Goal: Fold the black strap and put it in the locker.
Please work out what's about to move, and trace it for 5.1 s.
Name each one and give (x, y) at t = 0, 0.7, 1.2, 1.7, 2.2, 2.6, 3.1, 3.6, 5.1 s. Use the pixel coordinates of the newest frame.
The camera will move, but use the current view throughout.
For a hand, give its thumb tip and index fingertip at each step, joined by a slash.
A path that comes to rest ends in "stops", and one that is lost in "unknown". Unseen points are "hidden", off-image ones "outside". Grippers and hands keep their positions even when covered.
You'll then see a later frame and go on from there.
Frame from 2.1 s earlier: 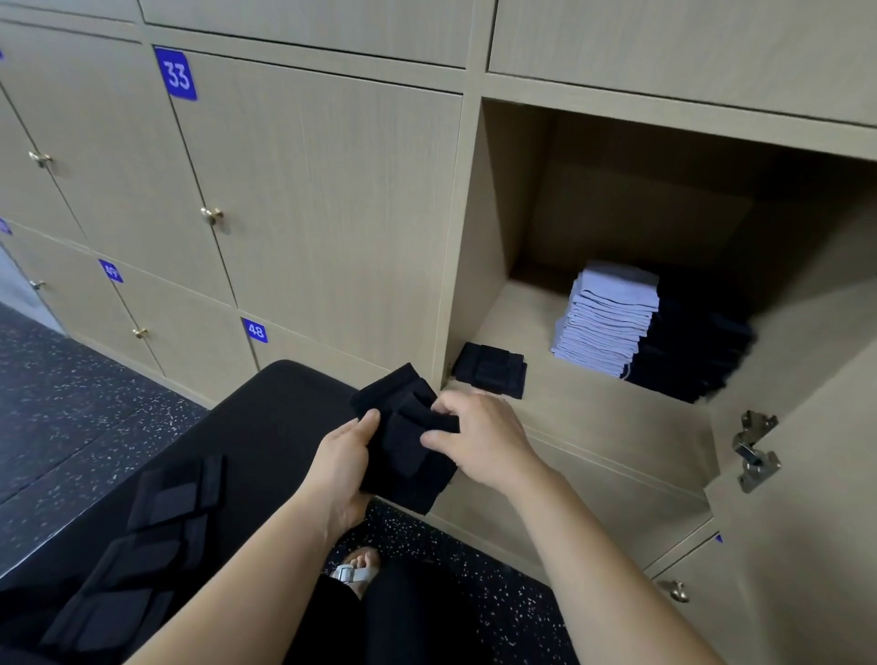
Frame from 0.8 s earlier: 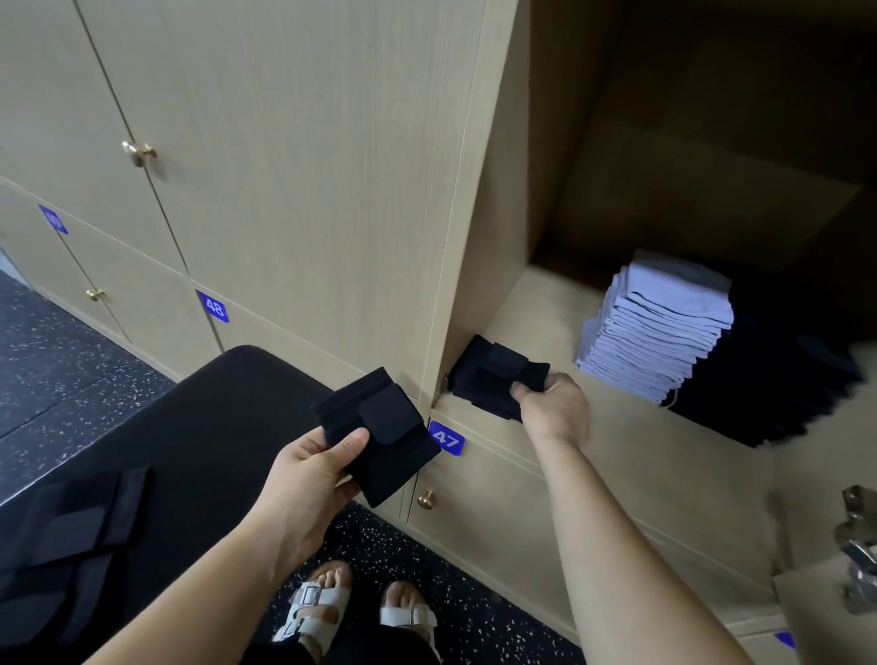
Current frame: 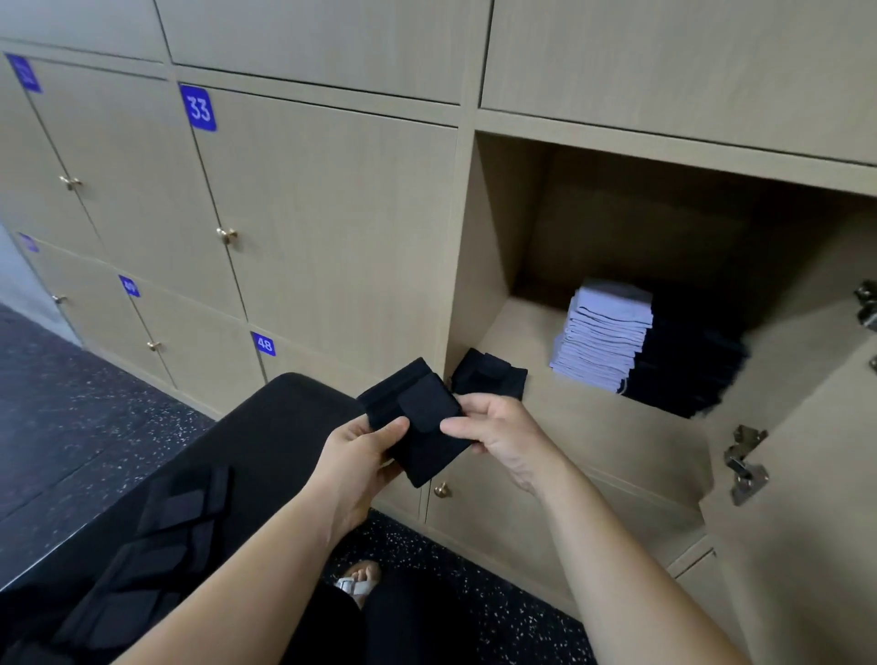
black folded strap: (417, 420) (433, 403) (510, 378) (497, 375) stops
left hand: (406, 423)/(416, 417) (403, 412)/(411, 407) (418, 412)/(416, 407) (406, 423)/(403, 415) (416, 429)/(414, 422) (440, 430)/(441, 420) (399, 432)/(398, 419) (131, 556)/(126, 531) outside
right hand: (442, 426)/(435, 411) (496, 402)/(481, 388) (526, 384)/(535, 388) (507, 374)/(515, 375) (507, 375)/(526, 374) (490, 403)/(489, 378) (467, 391)/(469, 368) (231, 493)/(239, 454) (103, 634)/(125, 579)

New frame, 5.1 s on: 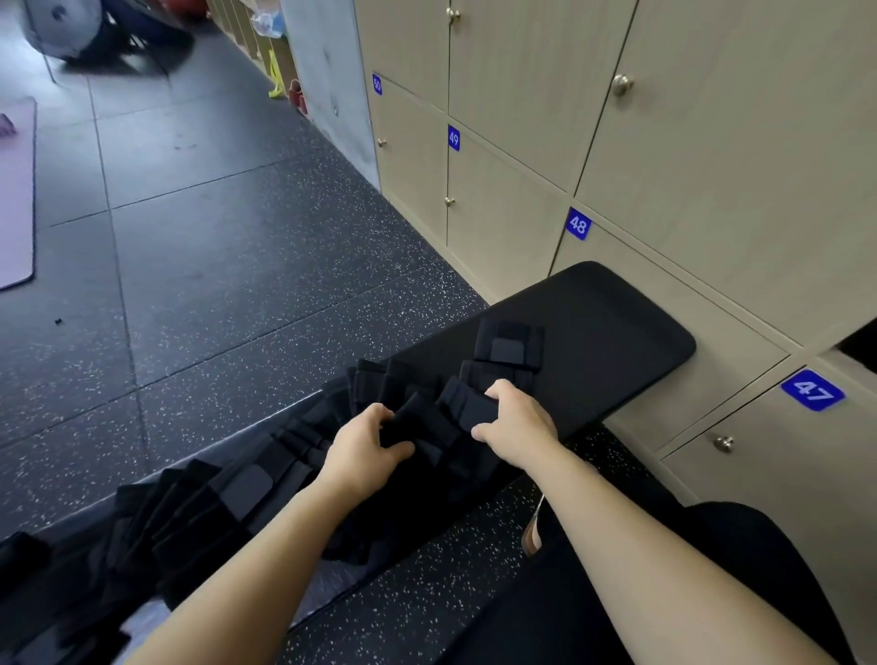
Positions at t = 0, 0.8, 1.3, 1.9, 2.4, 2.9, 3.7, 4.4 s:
black folded strap: (470, 406) (568, 346) (518, 347) (530, 333) (564, 316) (548, 358) (520, 341) (525, 343)
left hand: (410, 444)/(395, 423) (482, 370)/(452, 375) (492, 377)/(463, 364) (490, 364)/(479, 354) (513, 330)/(520, 328) (505, 326)/(538, 336) (492, 339)/(500, 339) (519, 351)/(518, 347)
right hand: (478, 426)/(487, 392) (575, 345)/(589, 328) (527, 344)/(536, 326) (538, 342)/(551, 330) (570, 310)/(573, 305) (556, 337)/(577, 351) (529, 328)/(550, 332) (533, 331)/(573, 346)

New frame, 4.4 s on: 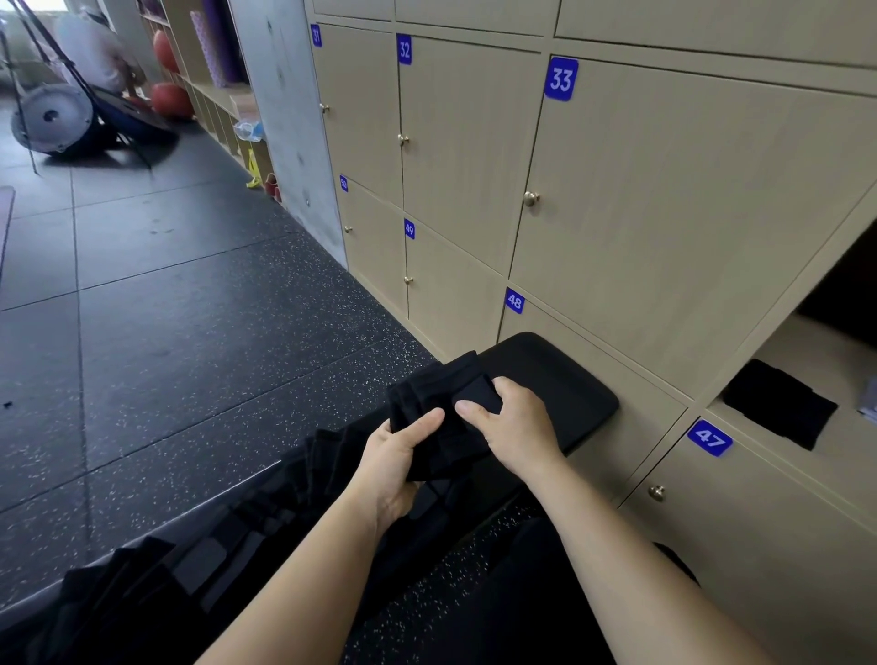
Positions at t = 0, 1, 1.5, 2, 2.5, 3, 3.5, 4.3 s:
black folded strap: (452, 409) (806, 405) (813, 389) (781, 398) (811, 392) (811, 392) (811, 392) hidden
black folded strap: hidden (705, 415) (718, 407) (716, 409) (733, 408) (751, 429) (806, 425) (850, 386)
black folded strap: hidden hidden hidden hidden hidden hidden (705, 416) (728, 404)
left hand: (445, 415)/(448, 412) (710, 413)/(683, 405) (717, 409)/(695, 401) (717, 413)/(690, 404) (732, 411)/(707, 401) (713, 381)/(728, 408) (718, 410)/(710, 404) (727, 398)/(721, 394)
right hand: (457, 398)/(488, 410) (825, 424)/(828, 432) (835, 395)/(860, 398) (805, 397)/(822, 397) (767, 386)/(773, 382) (763, 423)/(770, 433) (820, 419)/(823, 419) (864, 384)/outside

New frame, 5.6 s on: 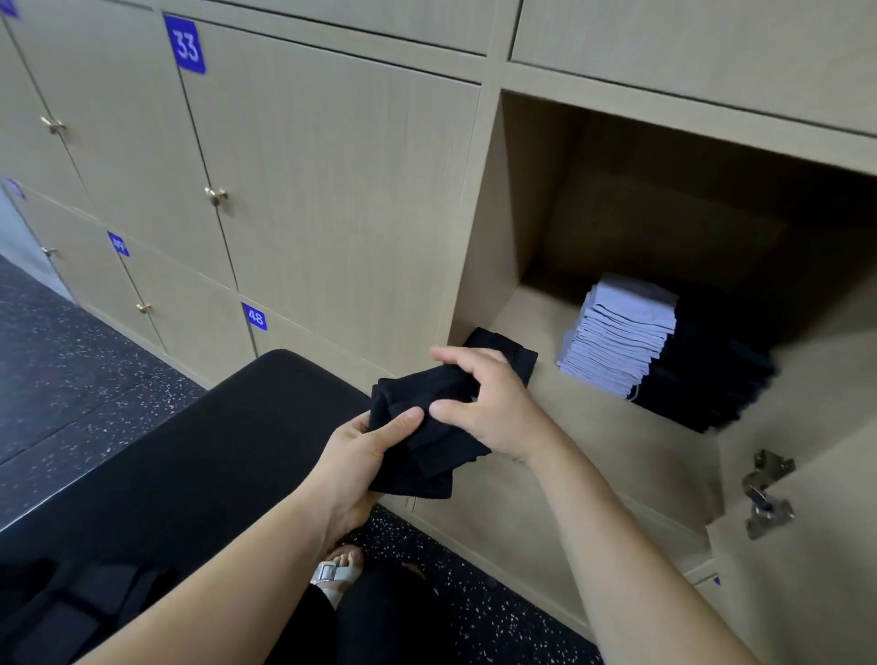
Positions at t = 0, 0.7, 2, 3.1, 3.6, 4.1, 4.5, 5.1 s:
black folded strap: (436, 418) (455, 448) (502, 351) (494, 363) (494, 363) (494, 363) (494, 363) hidden
black folded strap: hidden (379, 462) (419, 403) (404, 445) (435, 453) (449, 495) (501, 420) (501, 339)
black folded strap: hidden hidden hidden hidden (354, 420) (391, 427) (376, 397) (403, 403)
left hand: (421, 415)/(425, 411) (380, 425)/(400, 432) (401, 399)/(413, 404) (371, 401)/(401, 412) (360, 428)/(383, 418) (408, 435)/(417, 424) (368, 392)/(369, 385) (392, 400)/(396, 392)
right hand: (434, 407)/(427, 354) (459, 409)/(465, 402) (514, 346)/(523, 340) (418, 447)/(428, 443) (446, 442)/(456, 445) (442, 421)/(450, 409) (518, 383)/(519, 385) (530, 328)/(544, 332)

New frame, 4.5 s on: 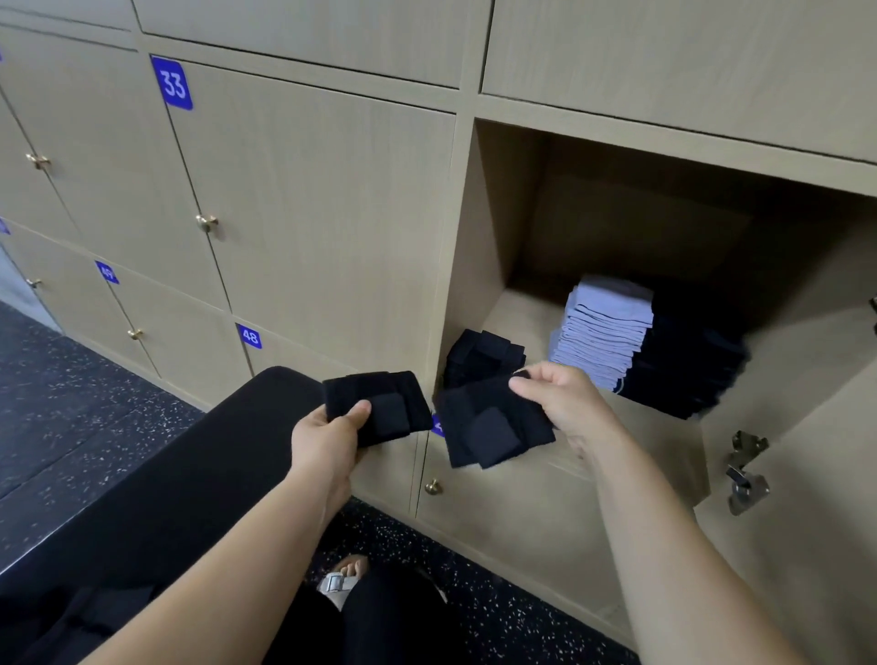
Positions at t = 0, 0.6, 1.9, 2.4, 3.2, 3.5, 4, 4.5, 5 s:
black folded strap: (495, 418) (490, 343) (496, 362) (496, 362) hidden hidden hidden hidden hidden
black folded strap: (377, 406) (400, 421) (431, 421) (458, 425) (510, 342) (499, 345) (489, 360) stops
left hand: (370, 402)/(370, 394) (392, 407)/(394, 400) (433, 430)/(416, 416) (434, 426)/(437, 425) (453, 409)/(448, 385) (478, 412)/(465, 374) (478, 415)/(465, 373) (468, 416)/(460, 374) (400, 453)/(388, 407)
right hand: (508, 384)/(509, 385) (517, 330)/(530, 334) (447, 441)/(446, 442) (486, 431)/(488, 428) (531, 338)/(531, 339) (517, 335)/(520, 335) (511, 341)/(534, 332) (479, 358)/(490, 338) (441, 403)/(445, 370)

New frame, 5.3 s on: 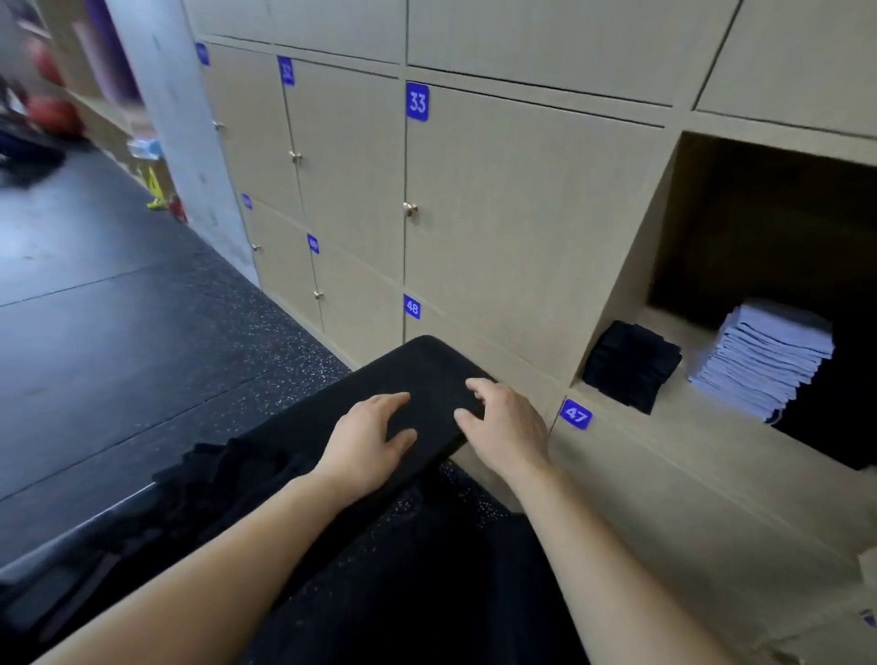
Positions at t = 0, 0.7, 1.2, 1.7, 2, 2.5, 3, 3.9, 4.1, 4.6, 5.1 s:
bunch of black folded straps: hidden (286, 492) (286, 492) (270, 482) (268, 472) (273, 465) (276, 494) (251, 461) (251, 431) (400, 373) (605, 393)
left hand: (413, 430)/(405, 387) (238, 527)/(226, 486) (272, 522)/(240, 469) (246, 478)/(238, 465) (239, 468)/(236, 461) (246, 468)/(245, 458) (248, 539)/(211, 520) (237, 493)/(236, 484) (233, 453)/(240, 442) (392, 372)/(396, 373) (596, 386)/(592, 380)
right hand: (460, 400)/(467, 369) (308, 485)/(317, 454) (287, 516)/(308, 485) (281, 487)/(289, 487) (284, 472)/(289, 471) (294, 464)/(302, 468) (303, 482)/(311, 483) (291, 459)/(301, 469) (288, 424)/(290, 434) (432, 373)/(430, 369) (648, 379)/(648, 375)

